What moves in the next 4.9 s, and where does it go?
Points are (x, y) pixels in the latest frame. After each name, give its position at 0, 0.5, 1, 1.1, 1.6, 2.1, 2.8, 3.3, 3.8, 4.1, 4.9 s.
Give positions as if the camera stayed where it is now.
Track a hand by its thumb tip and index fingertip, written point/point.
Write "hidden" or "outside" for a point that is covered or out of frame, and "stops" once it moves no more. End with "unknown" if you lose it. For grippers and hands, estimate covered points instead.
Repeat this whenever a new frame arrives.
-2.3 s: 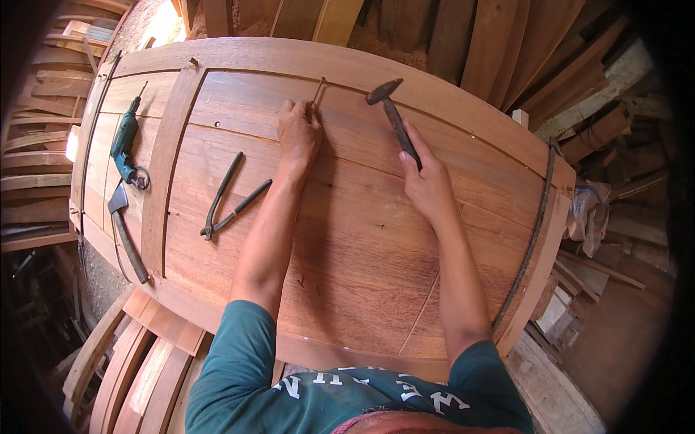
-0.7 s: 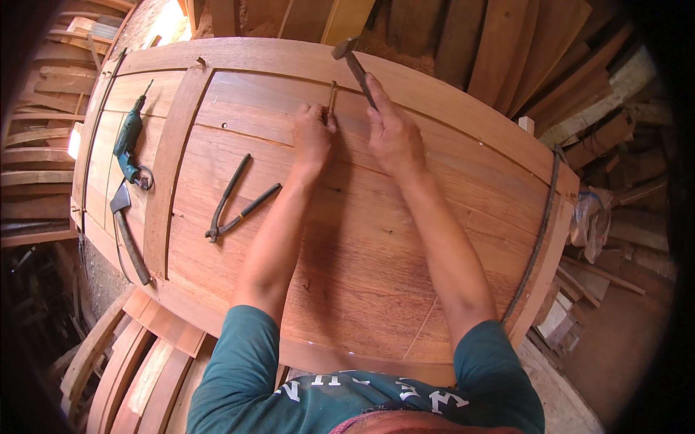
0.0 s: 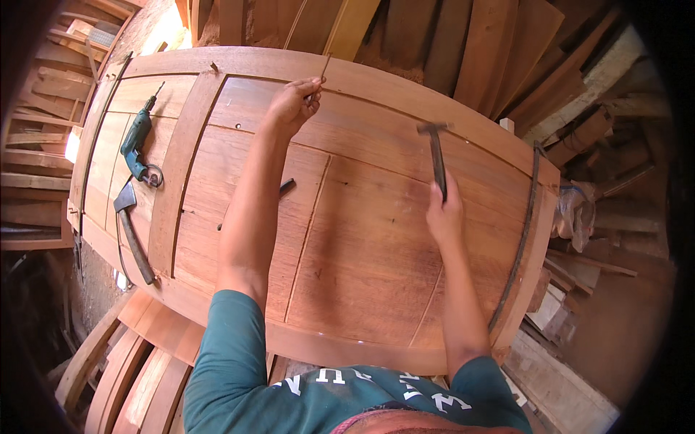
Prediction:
hammer with dark handle: (438, 159) (385, 266) (319, 346) (313, 359) (260, 331) (197, 242) (190, 256) stops
left hand: (317, 83)/(322, 85) (320, 272)/(321, 262) (324, 347)/(325, 329) (319, 356)/(321, 340) (254, 358)/(254, 344) (160, 316)/(159, 306) (102, 279)/(100, 274) (97, 255)/(96, 252) (93, 263)/(93, 261) (88, 256)/(96, 255) (88, 249)/(90, 245)
right hand: (433, 185)/(441, 166) (386, 288)/(394, 275) (320, 343)/(325, 338) (314, 355)/(319, 350) (278, 336)/(284, 330) (228, 255)/(229, 245) (150, 230)/(150, 216) (126, 236)/(127, 231) (107, 263)/(110, 260) (83, 262)/(86, 257) (93, 249)/(97, 250)

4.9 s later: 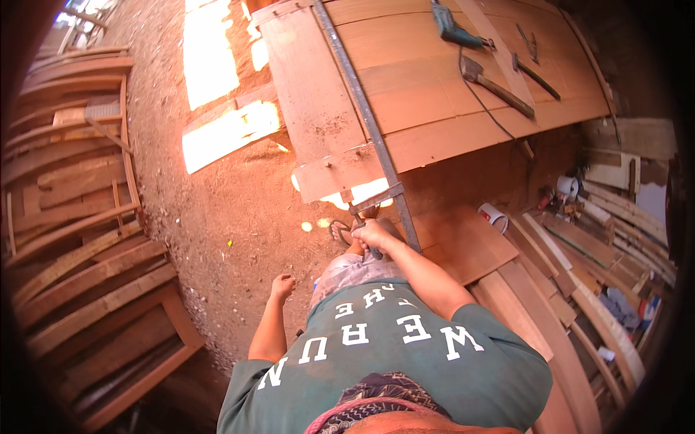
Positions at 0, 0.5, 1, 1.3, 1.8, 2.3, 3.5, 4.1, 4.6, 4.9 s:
long metal bar clamp: (365, 112) (365, 112) (365, 112) (365, 112) (365, 112) (365, 112) (395, 136) (387, 126) (350, 127) (379, 137)
left hand: (295, 277)/(291, 274) (284, 220)/(281, 213) (249, 199)/(248, 193) (257, 187)/(257, 180) (249, 195)/(248, 191) (268, 157)/(269, 155) (352, 84)/(343, 88) (342, 67)/(339, 75) (307, 47)/(305, 64) (346, 23)/(347, 42)
right hand: (352, 233)/(354, 233) (348, 242)/(348, 239) (350, 239)/(349, 237) (352, 236)/(354, 233) (351, 237)/(353, 237) (355, 240)/(358, 236) (352, 241)/(360, 233) (352, 246)/(364, 242) (376, 224)/(379, 220) (369, 235)/(401, 228)

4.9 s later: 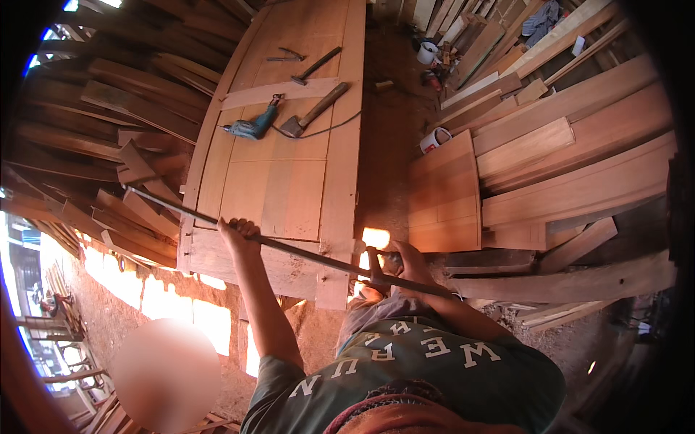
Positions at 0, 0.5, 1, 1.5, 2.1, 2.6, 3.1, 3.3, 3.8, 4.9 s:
long metal bar clamp: (299, 253) (475, 219) (577, 311) (549, 273) (543, 273) hidden hidden hidden hidden hidden
left hand: (218, 217)/(233, 224) (403, 139)/(407, 151) (510, 271)/(511, 278) (416, 250)/(415, 252) (380, 280)/(376, 274) (312, 192)/(314, 191) (237, 153)/(240, 163) (237, 146)/(237, 162) (240, 158)/(234, 175) (331, 134)/(324, 143)
right hand: (388, 273)/(394, 245) (567, 325)/(561, 278) unknown

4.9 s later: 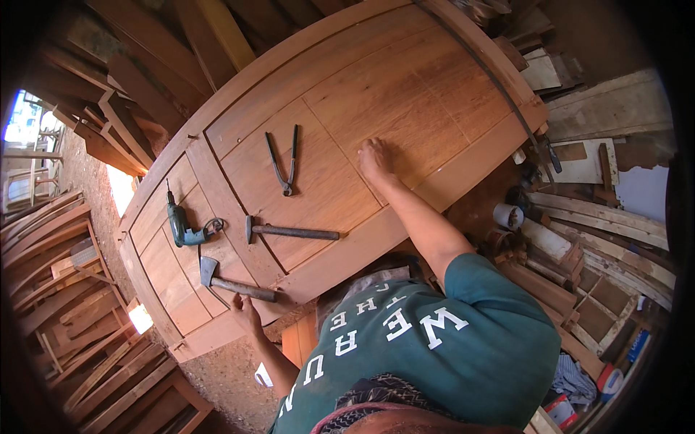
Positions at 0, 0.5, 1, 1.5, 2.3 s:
left hand: (245, 295)/(238, 292) (261, 287)/(252, 282) (293, 279)/(286, 272) (289, 265)/(283, 256) (351, 231)/(355, 231)
right hand: (362, 150)/(367, 146) (384, 143)/(385, 138) (352, 146)/(352, 140) (347, 147)/(348, 141) (360, 231)/(368, 223)

